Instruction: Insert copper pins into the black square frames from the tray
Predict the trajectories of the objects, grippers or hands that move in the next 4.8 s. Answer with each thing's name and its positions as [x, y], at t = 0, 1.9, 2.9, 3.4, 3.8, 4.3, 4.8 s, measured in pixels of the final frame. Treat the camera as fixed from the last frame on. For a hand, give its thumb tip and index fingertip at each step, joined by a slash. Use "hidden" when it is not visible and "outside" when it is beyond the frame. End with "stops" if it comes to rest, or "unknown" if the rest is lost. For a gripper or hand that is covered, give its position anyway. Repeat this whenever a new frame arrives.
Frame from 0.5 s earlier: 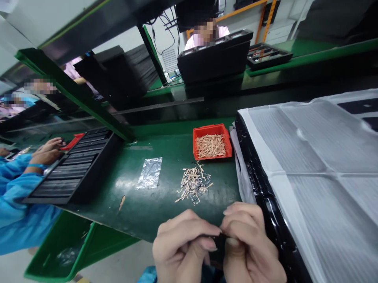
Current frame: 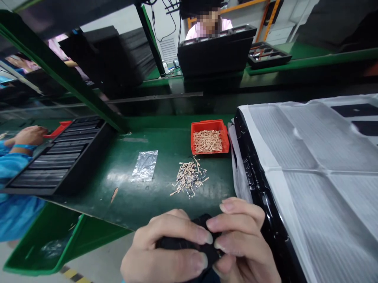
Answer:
black rectangular plastic frame: [194, 244] [203, 234] hidden hidden hidden hidden hidden
thin black and copper L-shaped strip: hidden hidden [172, 186] [171, 191] [171, 196] [178, 204] [187, 200]
left hand: [202, 276]/[203, 270] [174, 212]/[186, 216] [171, 185]/[168, 184] [173, 186]/[171, 192] [185, 203]/[182, 201] [191, 215]/[182, 208] [189, 195]/[187, 199]
right hand: [228, 249]/[220, 249] [225, 211]/[213, 218] outside/[167, 278] [169, 233]/[175, 241] [186, 209]/[176, 224] [189, 207]/[180, 224] [195, 202]/[189, 213]

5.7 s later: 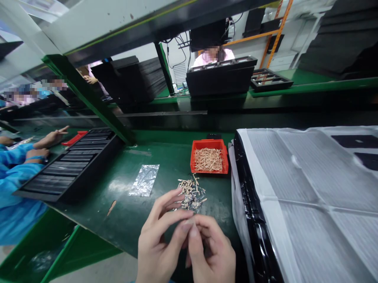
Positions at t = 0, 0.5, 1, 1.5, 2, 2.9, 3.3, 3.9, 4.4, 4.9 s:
thin black and copper L-shaped strip: hidden hidden hidden hidden hidden [169, 218] [158, 230] [166, 217] hidden hidden
thin black and copper strip: hidden hidden hidden [182, 181] [172, 185] hidden hidden [187, 226] [189, 226] [190, 226]
left hand: [185, 217]/[192, 217] [185, 218]/[192, 220] [164, 205]/[167, 200] [185, 180]/[184, 175] [175, 188]/[176, 194] [189, 219]/[174, 233] [177, 233]/[156, 242] [183, 220]/[181, 223] [193, 231]/[196, 224] [180, 201]/[183, 201]
right hand: [191, 223]/[180, 230] [189, 225]/[180, 227] [197, 220]/[191, 222] [191, 218]/[185, 220] [181, 225]/[175, 230] [190, 222]/[182, 236] [186, 231]/[174, 252] [192, 229]/[180, 242] [194, 220]/[186, 227] [192, 220]/[185, 225]

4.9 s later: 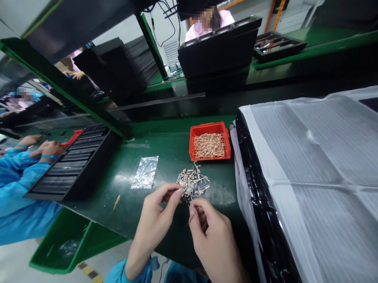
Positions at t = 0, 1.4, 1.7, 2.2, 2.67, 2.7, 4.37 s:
thin black and copper strip: [193, 215] [180, 207] [182, 209] [178, 221] [174, 237] [175, 238] hidden
left hand: [180, 191]/[183, 192] [167, 199]/[179, 209] [172, 203]/[180, 206] [123, 196]/[137, 188] [171, 264]/[128, 180] [173, 262]/[131, 179] [258, 157]/[244, 157]
right hand: [194, 209]/[188, 214] [191, 213]/[181, 223] [188, 217]/[180, 223] [199, 206]/[190, 196] [179, 231]/[175, 238] [179, 230]/[178, 239] outside

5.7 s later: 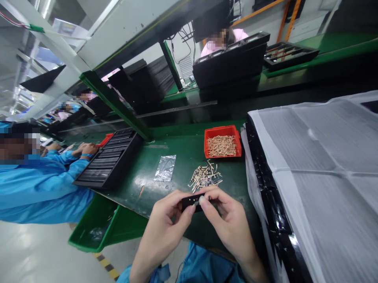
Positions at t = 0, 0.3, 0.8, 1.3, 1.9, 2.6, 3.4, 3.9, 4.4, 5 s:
black rectangular plastic frame: [193, 202] [193, 203] [196, 203] [196, 202] [201, 209] [196, 207] [177, 187] [168, 190] [169, 194] [180, 204]
left hand: [194, 205]/[200, 201] [195, 207]/[202, 202] [193, 197]/[201, 204] [185, 193]/[190, 211] [185, 193]/[195, 213] [186, 191]/[192, 211] [165, 178]/[176, 192] [155, 181]/[166, 193] [159, 183]/[166, 198] [172, 191]/[175, 211]
right hand: [202, 198]/[202, 208] [201, 198]/[202, 208] [204, 196]/[203, 205] [205, 196]/[207, 204] [215, 202]/[209, 215] [210, 207]/[205, 218] unknown

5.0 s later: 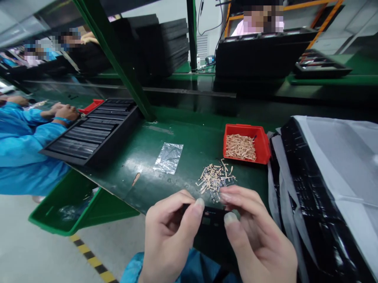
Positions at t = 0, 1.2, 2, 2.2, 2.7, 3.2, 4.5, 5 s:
black rectangular plastic frame: [211, 219] [223, 222] [230, 231] [232, 235] [235, 230] [242, 251] hidden [254, 271]
left hand: [199, 198]/[201, 226] [210, 205]/[217, 237] [220, 233]/[231, 238] [218, 234]/[229, 241] [227, 233]/[235, 236] [231, 249]/[254, 261] unknown
right hand: [223, 212]/[219, 203] [236, 215]/[256, 206] [241, 223]/[237, 232] [246, 228]/[240, 244] [245, 221]/[244, 237] [269, 256]/[262, 253] unknown

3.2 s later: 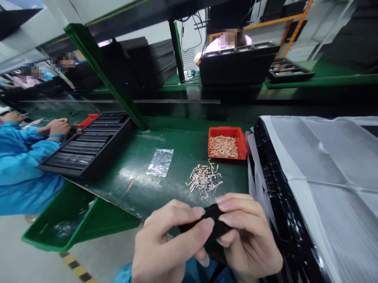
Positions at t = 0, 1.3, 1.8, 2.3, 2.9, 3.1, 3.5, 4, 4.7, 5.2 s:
black rectangular plastic frame: [207, 222] hidden [214, 235] [215, 236] [201, 211] [183, 129] hidden hidden hidden hidden
thin black and copper strip: hidden hidden hidden hidden hidden hidden hidden hidden [188, 168] [189, 183]

